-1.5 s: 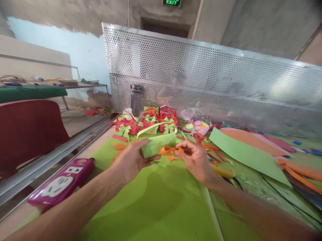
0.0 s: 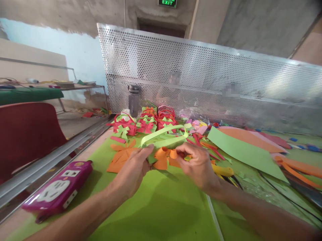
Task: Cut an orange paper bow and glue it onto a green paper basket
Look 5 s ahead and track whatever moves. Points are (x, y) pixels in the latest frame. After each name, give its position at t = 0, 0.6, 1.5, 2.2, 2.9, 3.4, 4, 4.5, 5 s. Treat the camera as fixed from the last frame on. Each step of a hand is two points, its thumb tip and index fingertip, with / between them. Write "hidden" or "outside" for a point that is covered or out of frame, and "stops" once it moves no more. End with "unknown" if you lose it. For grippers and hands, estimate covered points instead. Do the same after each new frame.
right hand: (176, 153)/(176, 158) (173, 152)/(177, 158) (171, 152)/(179, 160) (171, 152)/(176, 153) (171, 155)/(181, 160) (171, 156)/(184, 162) (174, 156)/(172, 159) (173, 157)/(178, 164) (177, 158)/(174, 162)

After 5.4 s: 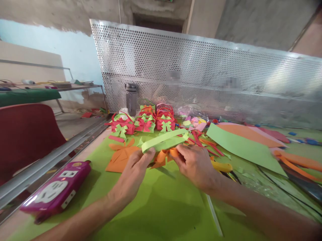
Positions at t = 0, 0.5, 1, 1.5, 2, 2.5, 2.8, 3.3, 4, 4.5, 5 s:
left hand: (152, 151)/(154, 156) (151, 151)/(155, 155) (151, 150)/(155, 154) (152, 151)/(153, 159) (156, 149)/(153, 163) (155, 149)/(156, 160) (155, 150)/(156, 160) (155, 151)/(153, 161) (155, 152)/(154, 158) (156, 152)/(151, 164) (157, 152)/(146, 168)

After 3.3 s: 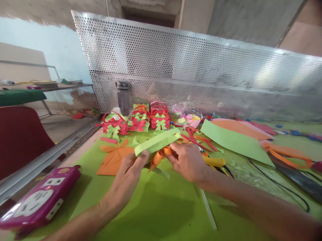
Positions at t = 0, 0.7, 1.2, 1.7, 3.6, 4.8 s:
left hand: (147, 151)/(146, 161) (147, 152)/(147, 159) (149, 153)/(145, 165) (149, 153)/(139, 169) (142, 157)/(142, 154) (150, 150)/(154, 151)

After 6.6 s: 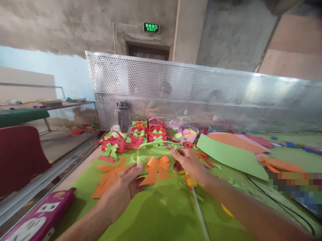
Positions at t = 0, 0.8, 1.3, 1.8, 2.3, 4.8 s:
green paper basket: (155, 165) (157, 147) (129, 143) (118, 147) (108, 151) (108, 151)
orange paper bow: (157, 168) (160, 150) (130, 144) (118, 148) (107, 152) (107, 152)
large light green paper sheet: (231, 156) (231, 156) (231, 156) (231, 156) (231, 156) (242, 161)
left hand: (146, 165)/(145, 167) (141, 164)/(145, 169) (143, 166)/(145, 171) (139, 164)/(141, 170) (139, 164)/(141, 169) (155, 191)/(158, 184)
right hand: (169, 149)/(173, 160) (171, 139)/(174, 146) (141, 135)/(142, 137) unknown

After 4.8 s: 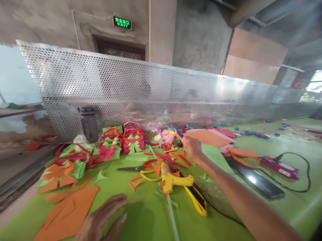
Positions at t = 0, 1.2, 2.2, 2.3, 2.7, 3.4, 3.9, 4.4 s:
large light green paper sheet: (211, 157) (189, 162) (185, 160) stops
right hand: (180, 144)/(182, 141) (161, 173)/(162, 165) (162, 169)/(164, 168) stops

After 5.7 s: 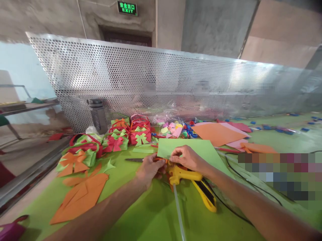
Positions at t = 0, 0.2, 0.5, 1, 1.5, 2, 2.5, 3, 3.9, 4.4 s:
right hand: (169, 159)/(172, 161) (170, 159)/(172, 162) (170, 159)/(172, 161) (172, 162)/(172, 159) (171, 163)/(171, 159) (172, 160)/(172, 160) (173, 157)/(174, 162) (171, 156)/(173, 162) (176, 152)/(175, 155) (175, 154)/(172, 157)

